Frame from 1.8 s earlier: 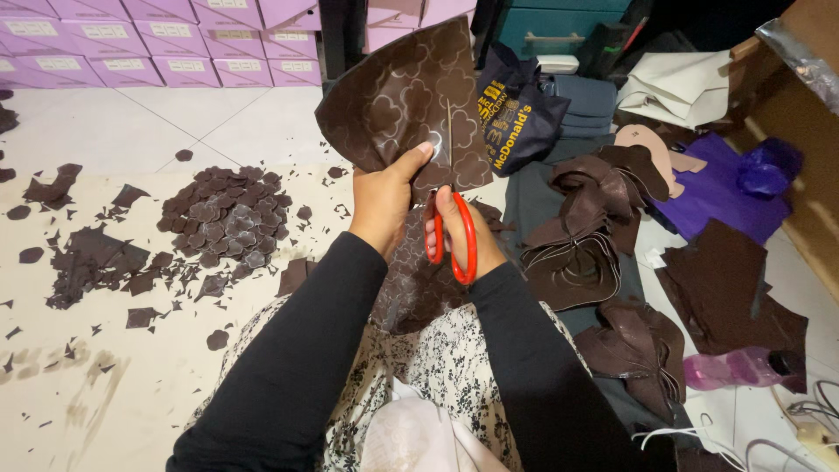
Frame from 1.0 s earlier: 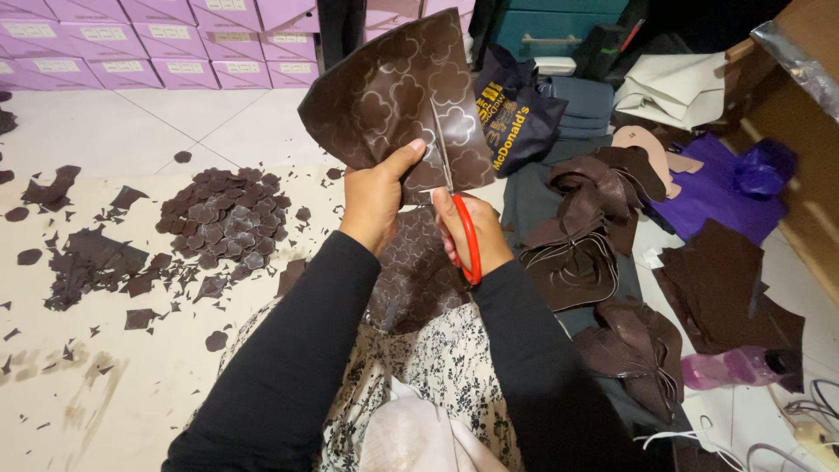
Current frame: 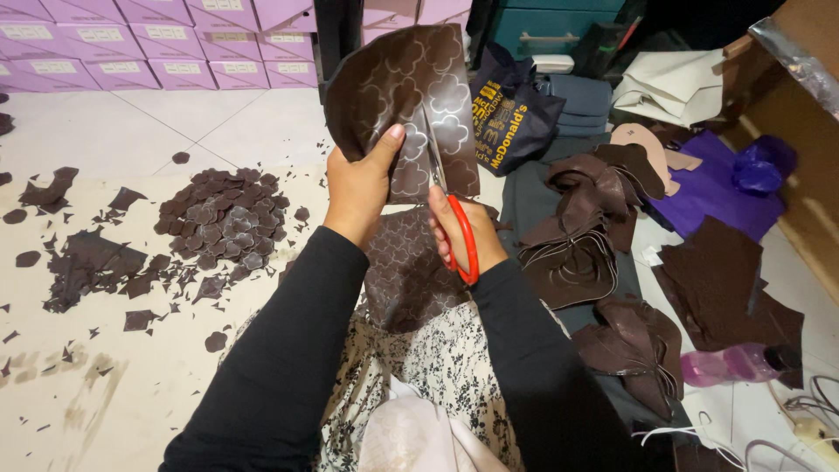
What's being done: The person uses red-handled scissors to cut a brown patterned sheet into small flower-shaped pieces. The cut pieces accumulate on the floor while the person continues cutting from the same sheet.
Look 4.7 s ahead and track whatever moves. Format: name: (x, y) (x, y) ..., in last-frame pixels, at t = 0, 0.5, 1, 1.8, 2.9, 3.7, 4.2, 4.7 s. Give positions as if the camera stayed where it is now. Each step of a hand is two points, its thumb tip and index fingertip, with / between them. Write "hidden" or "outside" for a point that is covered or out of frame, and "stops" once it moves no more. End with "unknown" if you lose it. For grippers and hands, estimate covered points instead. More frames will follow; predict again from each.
red-handled scissors: (446, 194) (445, 196) (448, 192) (470, 187) (421, 222) (433, 221) (445, 225) (445, 240)
brown flower-patterned sheet: (405, 110) (410, 113) (412, 112) (418, 112) (393, 149) (392, 148) (397, 139) (400, 140)
left hand: (398, 129)/(395, 122) (407, 136)/(405, 130) (407, 136)/(403, 128) (382, 131)/(383, 121) (388, 146)/(378, 134) (394, 158)/(391, 142) (401, 155)/(397, 144) (401, 153)/(391, 135)
right hand: (434, 191)/(436, 228) (437, 191)/(432, 226) (437, 186)/(437, 225) (458, 181)/(459, 218) (424, 211)/(394, 252) (424, 216)/(410, 243) (423, 220)/(414, 232) (422, 221)/(417, 240)

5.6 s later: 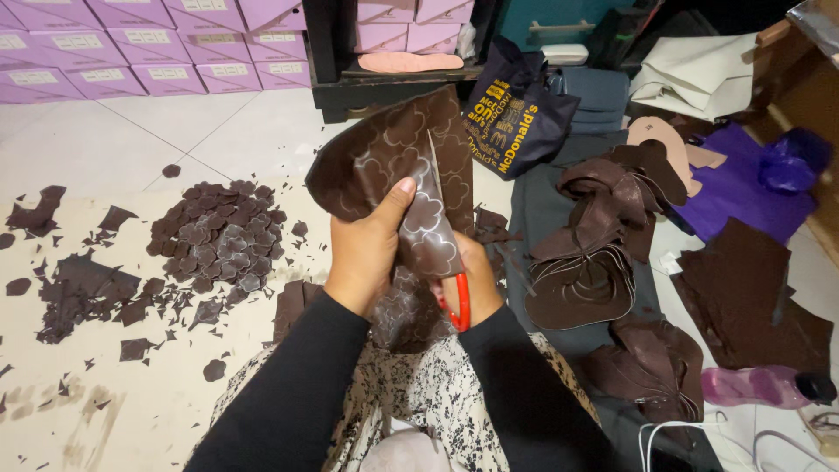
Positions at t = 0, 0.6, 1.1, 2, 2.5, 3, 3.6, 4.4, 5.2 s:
red-handled scissors: (459, 271) (468, 230) (438, 242) (438, 244) stops
brown flower-patterned sheet: (400, 165) (411, 176) (395, 189) (399, 196) (401, 197) (402, 200) (396, 202) (381, 192) (389, 192)
left hand: (408, 183)/(396, 158) (363, 171)/(389, 176) (371, 166)/(372, 156) (390, 174)/(378, 163) (390, 177)/(380, 167) (396, 179)/(386, 167) (391, 177)/(383, 165) (366, 167)/(361, 158) (380, 171)/(375, 167)
right hand: (434, 237)/(417, 246) (446, 237)/(433, 232) (427, 242)/(415, 253) (425, 242)/(411, 255) (426, 237)/(412, 260) (425, 238)/(425, 269) (437, 247)/(406, 275) (420, 245)/(421, 278) (424, 243)/(430, 279)

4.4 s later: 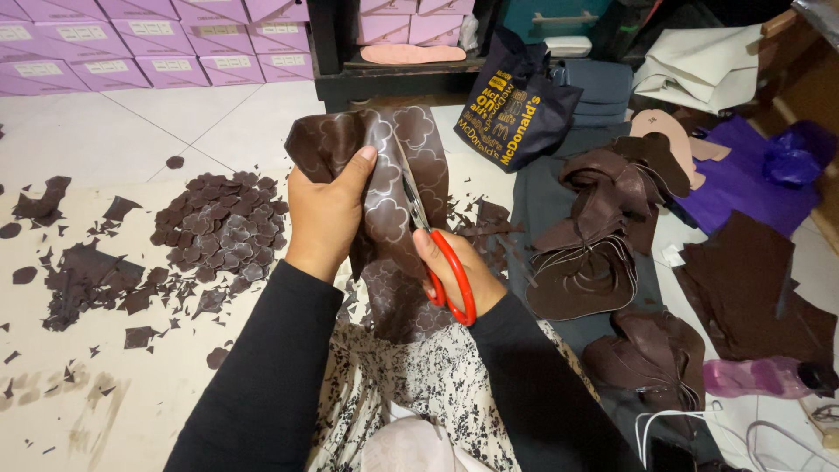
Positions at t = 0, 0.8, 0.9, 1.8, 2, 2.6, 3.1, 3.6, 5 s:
red-handled scissors: (429, 232) (433, 233) (433, 234) (421, 237) (419, 236) (429, 232) (436, 232) (441, 231) (449, 224)
brown flower-patterned sheet: (383, 178) (390, 177) (390, 178) (373, 175) (366, 171) (383, 170) (394, 185) (399, 187) (414, 197)
left hand: (368, 153)/(362, 144) (381, 156)/(377, 153) (380, 156)/(375, 154) (360, 154)/(359, 139) (353, 151)/(353, 137) (370, 153)/(363, 153) (394, 167)/(381, 161) (401, 165)/(389, 153) (415, 178)/(402, 172)
right hand: (421, 232)/(423, 266) (425, 230)/(431, 266) (423, 230)/(431, 266) (409, 246)/(405, 260) (410, 243)/(413, 269) (421, 231)/(430, 268) (423, 228)/(421, 258) (428, 221)/(417, 255) (435, 216)/(441, 256)

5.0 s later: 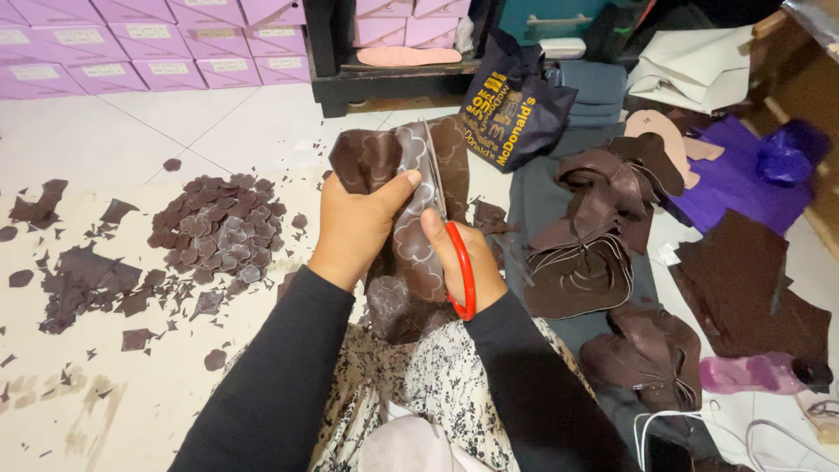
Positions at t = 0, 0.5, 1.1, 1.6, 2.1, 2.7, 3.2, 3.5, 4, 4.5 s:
red-handled scissors: (446, 223) (441, 220) (432, 221) (435, 213) (473, 207) (537, 153) (531, 160) (518, 198) (493, 255) (490, 251)
brown flower-patterned sheet: (410, 197) (397, 207) (383, 215) (384, 224) (397, 214) (421, 145) (434, 151) (397, 134) (354, 125) (389, 149)
left hand: (412, 178)/(399, 172) (405, 181)/(395, 169) (388, 191)/(380, 169) (395, 197)/(389, 184) (392, 200)/(395, 178) (387, 149)/(407, 167) (428, 186)/(444, 168) (392, 162)/(405, 153) (373, 168)/(373, 151) (403, 187)/(407, 168)
right hand: (431, 215)/(438, 256) (427, 217)/(440, 255) (414, 217)/(430, 253) (420, 206)/(428, 245) (434, 217)/(433, 216) (476, 168)/(478, 167) (482, 174)/(484, 152) (486, 227)/(493, 226) (478, 275)/(489, 285) (474, 266)/(474, 282)

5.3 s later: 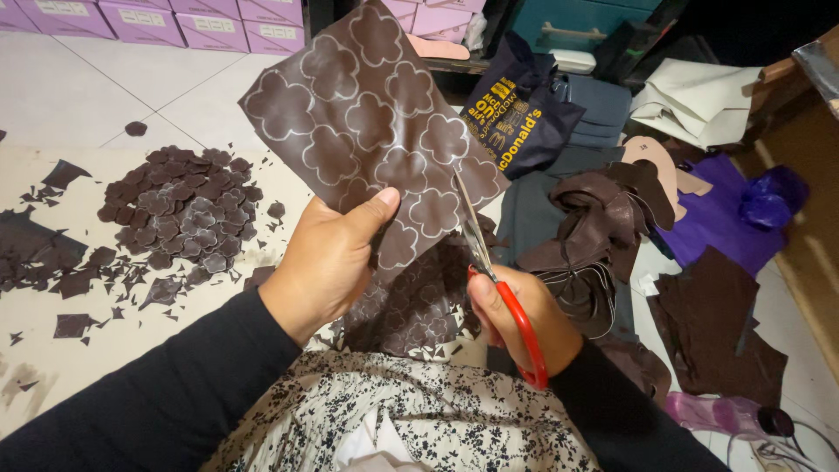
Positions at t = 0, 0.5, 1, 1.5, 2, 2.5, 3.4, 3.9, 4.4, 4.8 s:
red-handled scissors: (493, 278) (492, 277) (487, 281) (492, 284) (491, 286) (482, 288) (477, 295) (475, 296) (474, 295) (478, 289)
brown flower-patterned sheet: (374, 134) (372, 132) (396, 145) (398, 151) (401, 158) (400, 159) (390, 158) (395, 162) (395, 164) (390, 155)
left hand: (390, 196)/(399, 167) (390, 192)/(394, 152) (401, 211)/(413, 192) (405, 209)/(417, 182) (418, 230)/(422, 207) (423, 236)/(420, 205) (424, 234)/(425, 210) (427, 239)/(429, 222) (434, 244)/(437, 228) (422, 217)/(425, 201)
right hand: (478, 278)/(488, 318) (472, 279)/(489, 317) (473, 286)/(478, 311) (475, 287)/(489, 318) (474, 291)/(483, 320) (465, 306)/(474, 316) (458, 312)/(473, 325) (458, 305)/(473, 323) (458, 299)/(465, 326) (460, 295)/(464, 322)

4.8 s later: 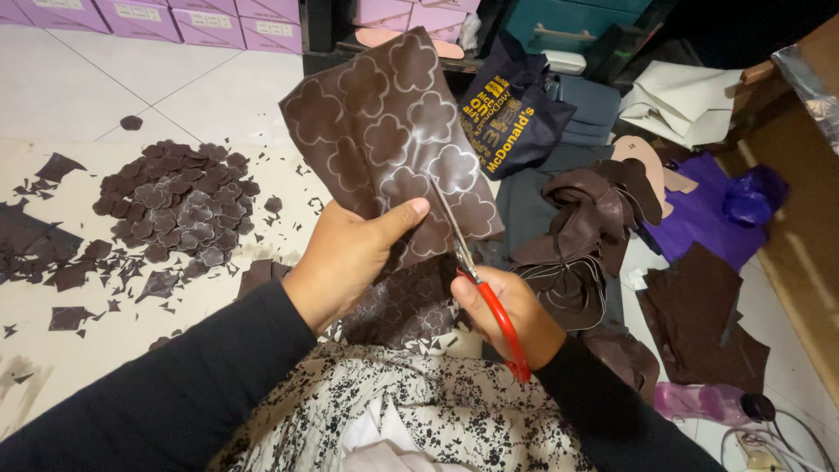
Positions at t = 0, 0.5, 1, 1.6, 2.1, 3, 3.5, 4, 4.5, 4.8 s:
brown flower-patterned sheet: (391, 144) (400, 149) (401, 143) (403, 147) (410, 163) (415, 185) (420, 195) (410, 208) (418, 216) (423, 226)
left hand: (422, 205)/(425, 190) (425, 212)/(417, 241) (420, 213)/(419, 219) (429, 217)/(428, 215) (436, 228)/(439, 211) (434, 213)/(434, 219) (436, 223)/(442, 214) (410, 191)/(416, 177) (419, 202)/(421, 193) (426, 212)/(429, 190)
right hand: (458, 283)/(461, 310) (476, 293)/(464, 320) (458, 290)/(463, 312) (460, 282)/(472, 316) (463, 276)/(467, 312) (464, 278)/(460, 305) (463, 280)/(459, 302) (462, 293)/(459, 304) (462, 282)/(460, 312) (464, 279)/(476, 320)

